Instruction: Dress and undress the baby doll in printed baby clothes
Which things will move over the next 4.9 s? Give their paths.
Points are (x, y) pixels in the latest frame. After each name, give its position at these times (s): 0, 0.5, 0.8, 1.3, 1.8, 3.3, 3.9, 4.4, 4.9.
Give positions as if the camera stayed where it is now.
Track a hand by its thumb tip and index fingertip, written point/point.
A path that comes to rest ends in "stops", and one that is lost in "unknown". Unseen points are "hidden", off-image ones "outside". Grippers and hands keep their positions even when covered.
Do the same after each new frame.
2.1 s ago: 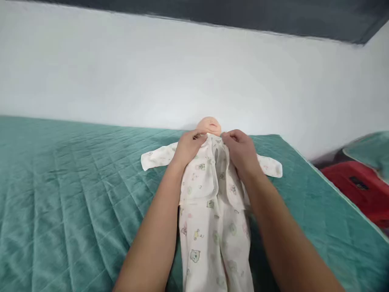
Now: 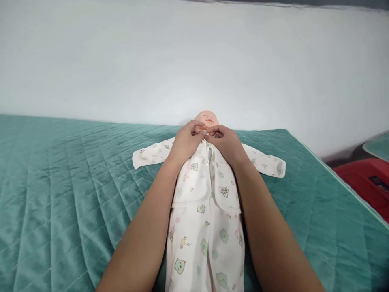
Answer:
left hand: (205, 132)/(205, 125) (201, 137)/(208, 133) (201, 136)/(209, 132) (200, 135)/(208, 131) (197, 134)/(203, 129) (212, 148)/(209, 149) (209, 148)/(209, 149) (214, 145)/(209, 145) (214, 147)/(211, 144)
right hand: (204, 134)/(207, 133) (216, 146)/(209, 139) (212, 151)/(209, 139) (209, 146)/(204, 135) (212, 148)/(213, 138) (217, 145)/(217, 150) (213, 147)/(211, 148) (209, 151)/(211, 146) (208, 155)/(210, 149)

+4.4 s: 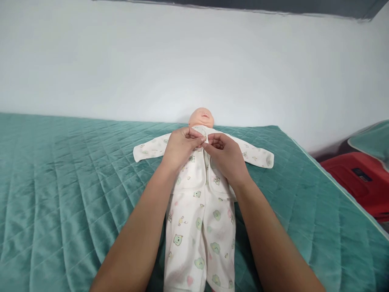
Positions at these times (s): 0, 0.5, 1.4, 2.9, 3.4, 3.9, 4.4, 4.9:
left hand: (208, 138)/(203, 138) (208, 140)/(206, 138) (203, 137)/(202, 134) (200, 160)/(198, 164) (207, 157)/(206, 157) (208, 156)/(206, 156) (211, 157)/(207, 161) (202, 160)/(205, 158)
right hand: (204, 143)/(205, 139) (203, 147)/(205, 142) (202, 148)/(203, 137) (204, 150)/(204, 153) (207, 145)/(208, 150) stops

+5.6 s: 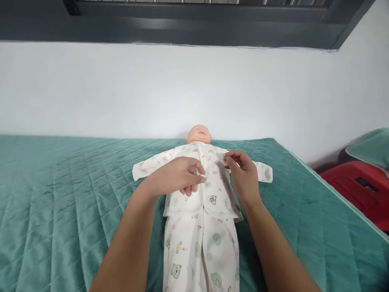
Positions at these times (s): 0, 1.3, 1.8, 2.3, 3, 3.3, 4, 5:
baby doll: (201, 203) (201, 203) (201, 203) (201, 203) (201, 203) (201, 203) (201, 203) (200, 236)
white printed baby shirt: (204, 181) (202, 179) (203, 177) (200, 178) stops
left hand: (207, 177)/(205, 177) (199, 150)/(203, 144) (198, 150)/(201, 144) (183, 159)/(185, 150) (135, 173)/(138, 160) (128, 173)/(129, 160) (153, 272)/(163, 245) outside
right hand: (228, 157)/(226, 157) (202, 155)/(200, 148) (211, 154)/(209, 150) (208, 159)/(205, 149) (257, 176)/(261, 168) (258, 174)/(265, 162) (246, 272)/(232, 241) outside

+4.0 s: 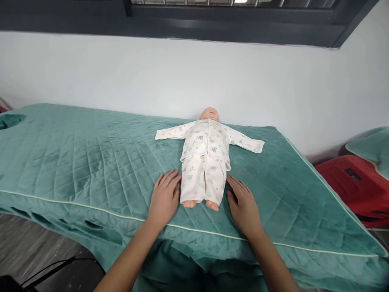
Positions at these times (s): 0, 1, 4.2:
left hand: (176, 184)/(181, 175) (200, 204)/(203, 196) (201, 165)/(206, 155)
right hand: (230, 191)/(224, 177) (222, 206)/(224, 208) (271, 163)/(273, 157)

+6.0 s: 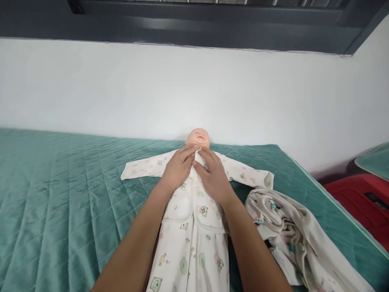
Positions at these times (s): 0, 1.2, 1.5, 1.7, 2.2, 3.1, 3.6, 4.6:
left hand: (192, 153)/(202, 148) (196, 158)/(200, 160) (194, 160)/(200, 160) (194, 160)/(200, 160) (197, 163)/(199, 162) (197, 163)/(200, 163) (190, 178)/(194, 178) (196, 187)/(194, 189)

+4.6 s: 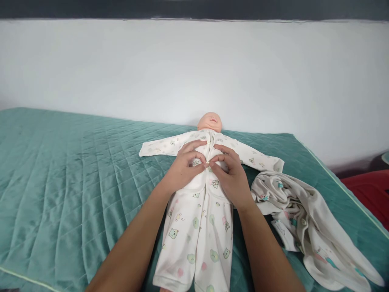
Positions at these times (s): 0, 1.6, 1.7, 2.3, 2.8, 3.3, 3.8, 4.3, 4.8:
baby doll: (204, 182) (204, 182) (204, 182) (204, 182) (204, 182) (204, 182) (205, 183) (209, 184) (219, 187)
white printed baby shirt: (206, 162) (226, 157) (226, 156) (240, 169) (238, 179) (243, 168) (171, 163) (173, 162) (177, 163)
left hand: (209, 164)/(206, 166) (185, 143)/(182, 145) (190, 146)/(185, 145) (160, 152)/(162, 149) (182, 141)/(185, 135) (168, 140)/(174, 135) (172, 136)/(175, 135) (165, 137)/(170, 133) (162, 143)/(163, 133)
right hand: (212, 162)/(210, 164) (238, 152)/(238, 156) (232, 152)/(234, 153) (251, 163)/(254, 160) (233, 147)/(232, 138) (244, 144)/(237, 144) (178, 142)/(176, 139) (178, 143)/(175, 139) (189, 136)/(186, 130)

